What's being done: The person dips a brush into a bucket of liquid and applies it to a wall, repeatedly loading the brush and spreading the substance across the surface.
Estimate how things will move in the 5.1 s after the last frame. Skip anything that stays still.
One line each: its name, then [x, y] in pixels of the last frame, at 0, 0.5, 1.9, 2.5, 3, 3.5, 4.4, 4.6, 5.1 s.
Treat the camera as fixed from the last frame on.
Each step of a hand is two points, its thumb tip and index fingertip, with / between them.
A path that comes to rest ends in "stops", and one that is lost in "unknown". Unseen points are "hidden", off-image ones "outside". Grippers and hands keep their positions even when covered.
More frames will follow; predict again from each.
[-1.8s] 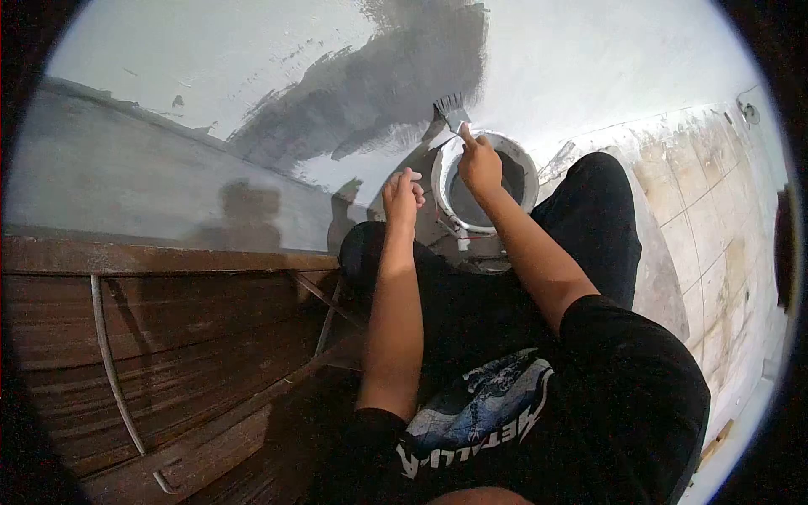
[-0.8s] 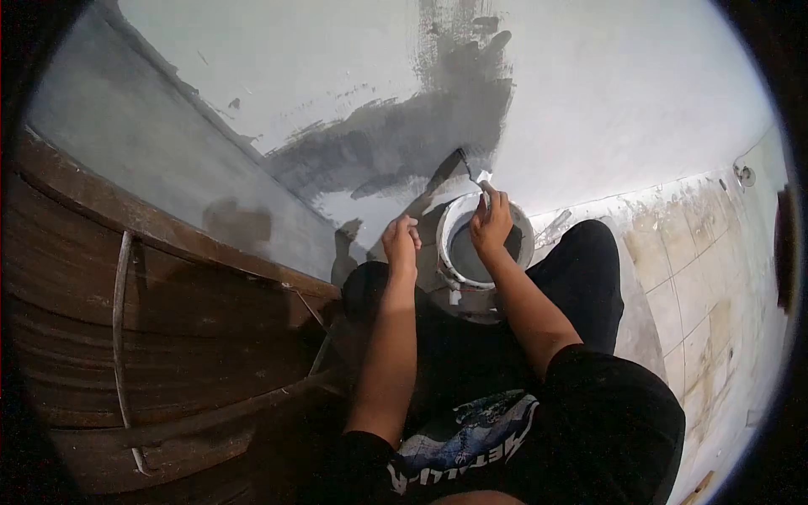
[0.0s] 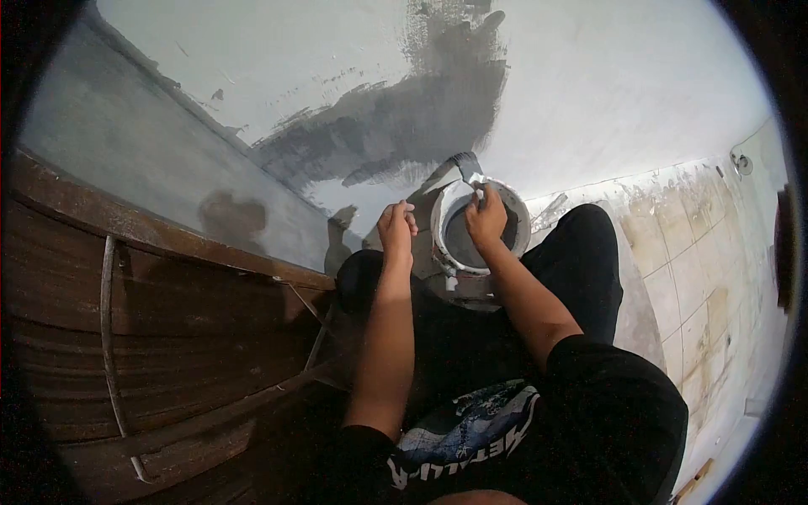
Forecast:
paintbrush with white handle: [473, 175] [474, 144] [471, 161] [509, 163] [487, 165] [510, 155] [472, 245] [472, 248] [475, 254]
right hand: [477, 198]/[482, 186] [478, 175]/[479, 161] [474, 174]/[472, 175] [502, 178]/[490, 183] [485, 184]/[483, 189] [505, 171]/[498, 175] [476, 240]/[487, 232] [475, 242]/[485, 234] [477, 249]/[483, 243]

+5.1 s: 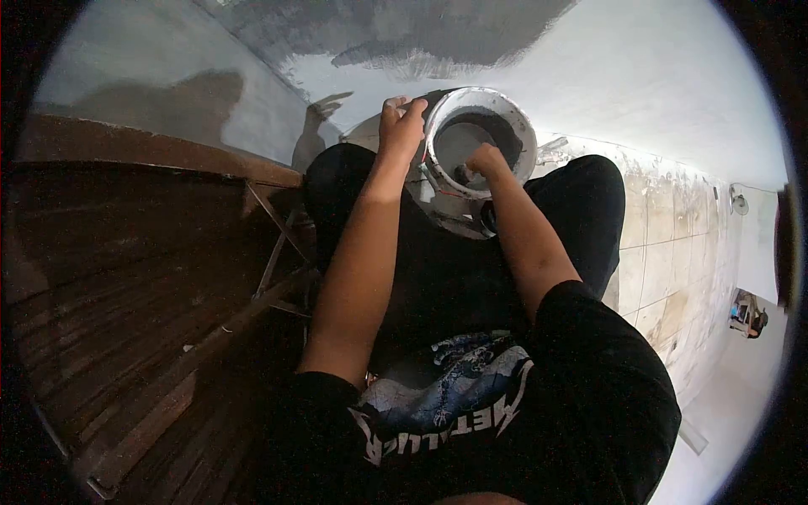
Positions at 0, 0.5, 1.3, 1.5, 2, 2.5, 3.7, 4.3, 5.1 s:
paintbrush with white handle: [467, 172] [472, 165] [496, 93] [503, 99] [503, 93] [498, 96] [521, 87] [510, 90] [513, 106]
left hand: [423, 101]/[410, 100] [427, 107]/[422, 113] [442, 126]/[434, 132] [433, 134]/[424, 138] [437, 135]/[431, 139] [444, 138]/[435, 137] stops
right hand: [471, 167]/[478, 163] [485, 159]/[492, 155] [503, 122]/[497, 119] [508, 120]/[503, 117] [505, 114]/[502, 118] [504, 114]/[507, 118] [515, 123]/[525, 109] [509, 119]/[513, 115] [517, 123]/[512, 128]

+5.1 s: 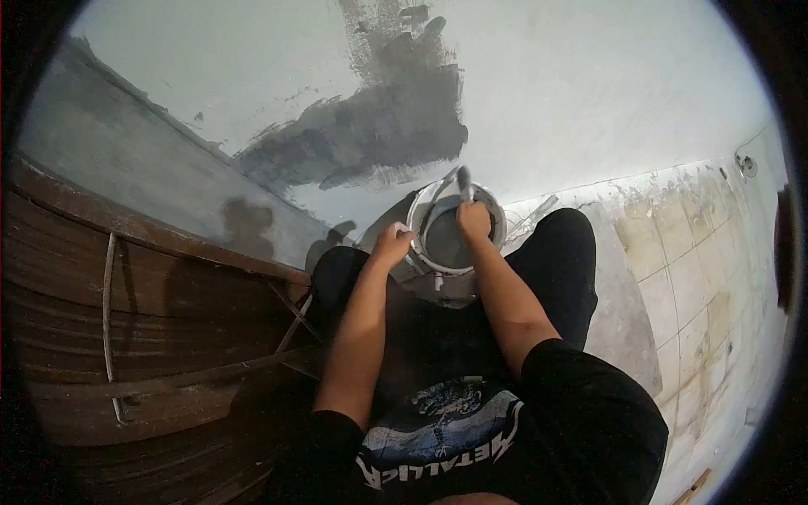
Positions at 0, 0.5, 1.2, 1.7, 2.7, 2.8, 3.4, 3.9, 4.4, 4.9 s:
paintbrush with white handle: [466, 187] [456, 190] [450, 175] [455, 190] [440, 184] [441, 185] [430, 158] [436, 196] [449, 207] [448, 229]
right hand: [471, 200]/[472, 206] [460, 202]/[463, 210] [455, 194]/[460, 199] [462, 203]/[464, 213] [447, 195]/[449, 207] [447, 197]/[449, 209] [434, 180]/[436, 189] [441, 209]/[445, 220] [451, 221]/[458, 229] [452, 240]/[458, 238]

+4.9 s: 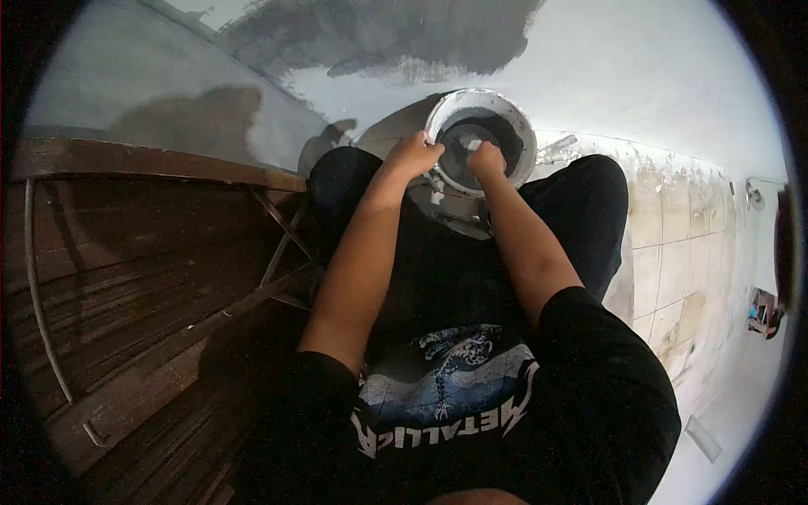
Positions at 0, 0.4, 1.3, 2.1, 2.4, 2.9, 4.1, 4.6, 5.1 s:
paintbrush with white handle: [472, 144] [466, 149] [472, 142] [481, 121] [485, 106] [387, 85] [307, 107] [282, 100] [302, 117]
left hand: [440, 149]/[427, 145] [436, 142]/[422, 143] [431, 134]/[418, 141] [428, 142]/[418, 146] [434, 138]/[424, 143] [355, 109]/[364, 115] [316, 126]/[330, 136] [287, 107]/[301, 112] [310, 131]/[324, 136]
right hand: [475, 157]/[480, 156] [470, 160]/[475, 156] [474, 148]/[470, 154] [480, 138]/[475, 145] [489, 126]/[483, 135] [394, 117]/[384, 121] [467, 163]/[472, 145] [456, 165]/[462, 148] [458, 169]/[464, 151]

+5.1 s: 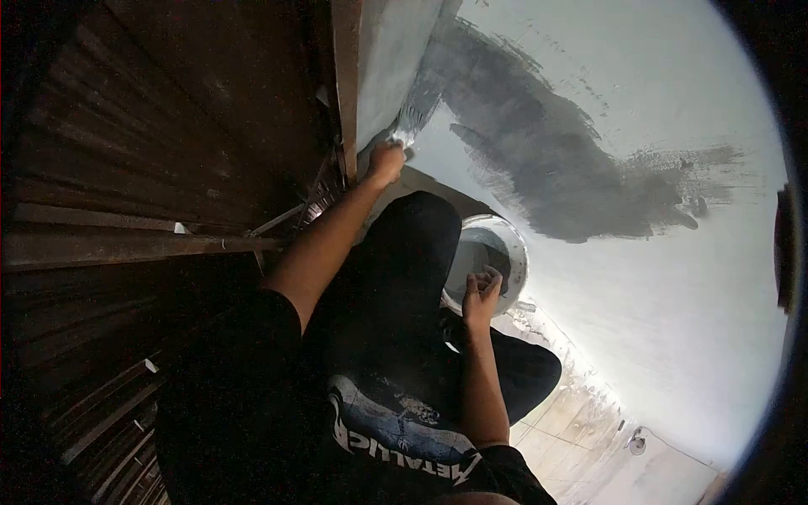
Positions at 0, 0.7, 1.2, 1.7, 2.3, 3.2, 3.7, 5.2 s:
paintbrush with white handle: [405, 129] [431, 92] [406, 128] [421, 101] [421, 116] [403, 129] [408, 116] [405, 125]
left hand: [400, 144]/[403, 157] [417, 110]/[425, 127] [400, 141]/[402, 154] [411, 119]/[421, 131] [422, 131]/[420, 138] [403, 147]/[394, 151] [414, 144]/[408, 146] [402, 140]/[400, 149]

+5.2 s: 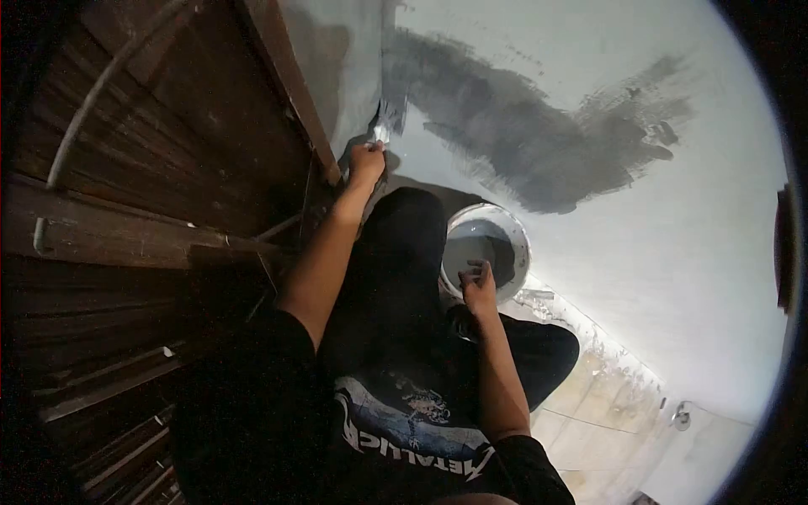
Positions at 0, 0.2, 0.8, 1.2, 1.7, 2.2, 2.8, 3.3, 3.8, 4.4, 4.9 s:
paintbrush with white handle: [381, 130] [382, 158] [390, 128] [394, 140] [390, 144] [383, 140] [377, 137] [390, 114] [508, 227] [486, 256] [480, 268]
left hand: [381, 143]/[381, 153] [379, 169]/[378, 181] [390, 139]/[397, 150] [394, 153]/[399, 165] [387, 154]/[382, 162] [385, 150]/[380, 155] [378, 148]/[372, 148] [384, 135]/[385, 137] [498, 249]/[499, 247] [471, 291]/[462, 284] [476, 294]/[461, 286]
right hand: [464, 274]/[474, 264] [463, 271]/[471, 261] [464, 272]/[472, 262] [464, 275]/[474, 264] [467, 276]/[478, 265] [463, 274]/[474, 264] [463, 279]/[473, 268] [465, 282]/[474, 273] [500, 269]/[484, 264] [490, 273]/[495, 271] [489, 275]/[489, 274]

